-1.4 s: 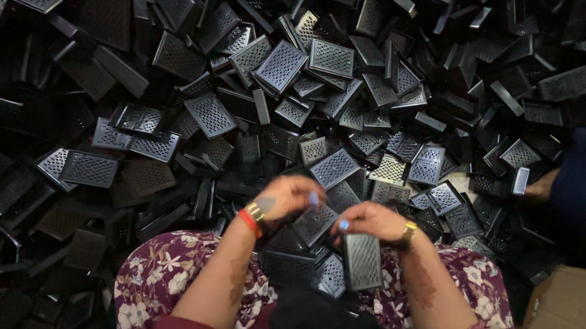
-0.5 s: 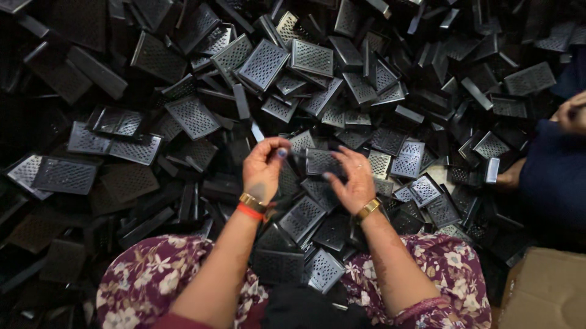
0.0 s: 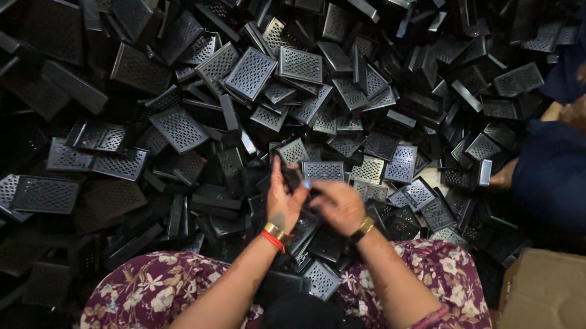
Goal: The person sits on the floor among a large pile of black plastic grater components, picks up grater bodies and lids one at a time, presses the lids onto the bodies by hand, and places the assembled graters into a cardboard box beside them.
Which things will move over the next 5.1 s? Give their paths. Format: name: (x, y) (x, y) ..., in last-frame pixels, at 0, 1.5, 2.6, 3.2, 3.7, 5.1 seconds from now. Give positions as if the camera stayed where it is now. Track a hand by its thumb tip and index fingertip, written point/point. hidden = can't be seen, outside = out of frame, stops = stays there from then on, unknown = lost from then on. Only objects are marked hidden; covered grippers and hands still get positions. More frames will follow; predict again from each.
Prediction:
black plastic grater: (293, 179) (313, 180) (318, 188) (329, 174) (330, 176) hidden
black plastic grater: hidden hidden hidden hidden (362, 69) (308, 185)
left hand: (306, 185)/(278, 158) (309, 188)/(299, 161) (304, 183)/(306, 171) (331, 209)/(310, 157) (299, 177)/(299, 163) (302, 188)/(293, 174)
right hand: (323, 196)/(319, 184) (316, 202)/(320, 167) (338, 186)/(334, 171) (339, 192)/(340, 183) (367, 70)/(378, 61) (325, 187)/(329, 171)

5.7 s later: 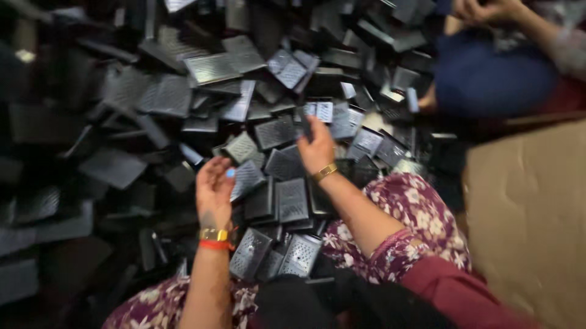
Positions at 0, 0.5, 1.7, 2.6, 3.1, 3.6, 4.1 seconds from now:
black plastic grater body: hidden (219, 194) (248, 181) (243, 178) (249, 168) (269, 183) (269, 176)
black perforated grater lid: hidden hidden hidden (226, 68) (316, 114) (294, 173) hidden
left hand: (233, 174)/(219, 157) (186, 182)/(209, 163) (226, 175)/(231, 163) (221, 158)/(222, 149) (225, 152)/(231, 138) (264, 167)/(263, 145) (256, 174)/(247, 158)
right hand: (300, 135)/(308, 115) (268, 163)/(269, 131) (283, 148)/(278, 141) (252, 78)/(234, 57) (325, 115)/(329, 98) (299, 161)/(296, 141) (282, 191)/(271, 166)

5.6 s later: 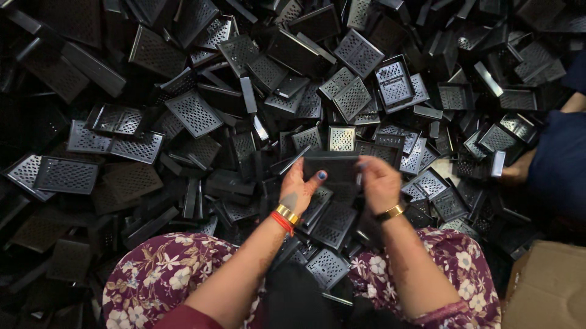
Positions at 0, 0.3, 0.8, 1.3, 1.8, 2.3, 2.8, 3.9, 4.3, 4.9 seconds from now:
black plastic grater body: (331, 174) (354, 276) hidden hidden hidden hidden hidden hidden hidden hidden
black plastic grater: hidden hidden (326, 167) (310, 170) (311, 168) (315, 167) (316, 172) (320, 167) (312, 267) hidden
black perforated grater lid: (352, 98) (352, 98) (352, 98) (352, 98) (352, 98) (352, 98) (352, 98) (352, 98) (367, 121) (342, 143)
left hand: (328, 172)/(320, 153) (332, 220)/(351, 202) (328, 181)/(321, 148) (311, 176)/(301, 147) (304, 176)/(300, 149) (315, 182)/(309, 148) (305, 171)/(301, 152) (318, 169)/(300, 149) (335, 220)/(345, 217) (332, 164)/(315, 136)
right hand: (363, 162)/(360, 158) (386, 157)/(399, 139) (339, 182)/(338, 176) (375, 151)/(382, 144) (319, 197)/(320, 177) (327, 187)/(322, 167) (324, 194)/(328, 166) (334, 184)/(340, 164) (373, 149)/(385, 135) (348, 145)/(361, 126)

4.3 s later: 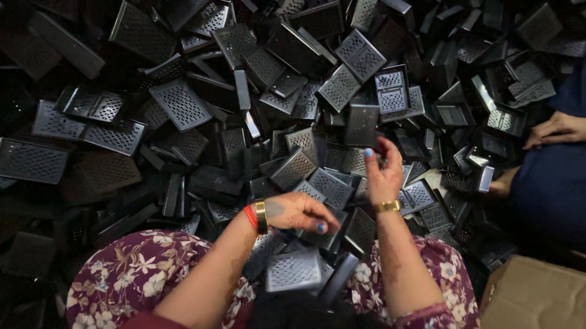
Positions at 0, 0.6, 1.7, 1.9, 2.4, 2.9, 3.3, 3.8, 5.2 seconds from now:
black perforated grater lid: (362, 125) (335, 146) (338, 157) (324, 156) (315, 173) (311, 269) (298, 265) hidden hidden
black plastic grater body: hidden (318, 149) (325, 166) (312, 163) hidden hidden hidden hidden hidden
black plastic grater: hidden hidden hidden hidden hidden hidden hidden (324, 162) (267, 152)
left hand: (322, 224)/(332, 222) (323, 166)/(308, 136) (325, 165)/(309, 132) (312, 163)/(295, 129) (310, 171)/(297, 145) (335, 227)/(341, 222) (257, 143)/(257, 134) (315, 176)/(307, 148) (285, 169)/(269, 129)
right hand: (365, 153)/(377, 140) (340, 147)/(355, 129) (345, 180)/(346, 160) (334, 179)/(335, 159) (313, 200)/(322, 173) (394, 158)/(364, 159) (333, 164)/(334, 155) (327, 172)/(326, 161) (356, 157)/(362, 152)

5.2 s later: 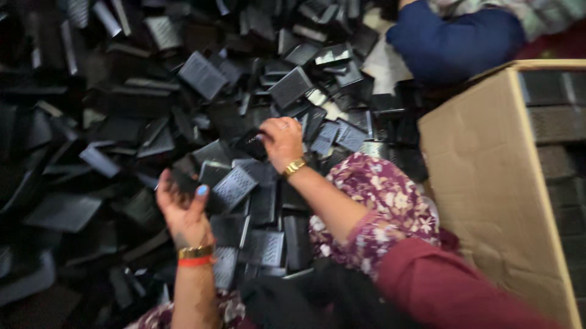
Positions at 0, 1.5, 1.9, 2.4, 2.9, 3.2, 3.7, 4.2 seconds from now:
black plastic grater: (186, 189) (223, 179) (230, 178) (256, 175) (244, 169) (244, 169) hidden hidden
black plastic grater: hidden hidden hidden hidden hidden hidden (203, 175) (183, 194)
left hand: (207, 191)/(168, 171) (231, 192)/(204, 161) (216, 186)/(213, 177) (224, 175)/(194, 161) (244, 203)/(222, 178) (231, 190)/(204, 168) (242, 184)/(204, 161) (177, 191)/(198, 167)
right hand: (263, 138)/(264, 131) (241, 191)/(226, 172) (240, 183)/(235, 163) (258, 147)/(252, 150) (257, 160)/(245, 140) (262, 139)/(253, 131) (239, 161)/(235, 145) (253, 132)/(249, 108)

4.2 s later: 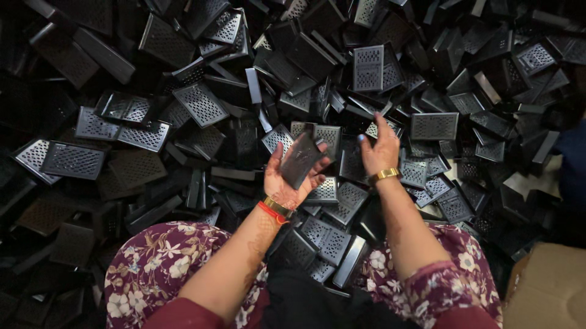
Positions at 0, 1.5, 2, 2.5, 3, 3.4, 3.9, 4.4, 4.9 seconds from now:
black plastic grater: (300, 160) (317, 163) (325, 160) (338, 250) stops
black perforated grater piece: hidden hidden hidden hidden (285, 167) (286, 169) (286, 152) (298, 152) (306, 151)
left hand: (279, 146)/(307, 138) (312, 162)/(303, 138) (313, 148)/(314, 139) (241, 171)/(242, 162) (272, 159)/(275, 138) (294, 189)/(287, 152) (296, 180)/(294, 143) (309, 169)/(299, 131) (316, 167)/(298, 130)
right hand: (362, 138)/(376, 116) (318, 188)/(326, 151) (353, 157)/(345, 142) (398, 184)/(400, 176) (378, 188)/(385, 181) (443, 168)/(445, 162) (447, 162)/(452, 155) (398, 157)/(399, 149) (349, 115)/(353, 114)

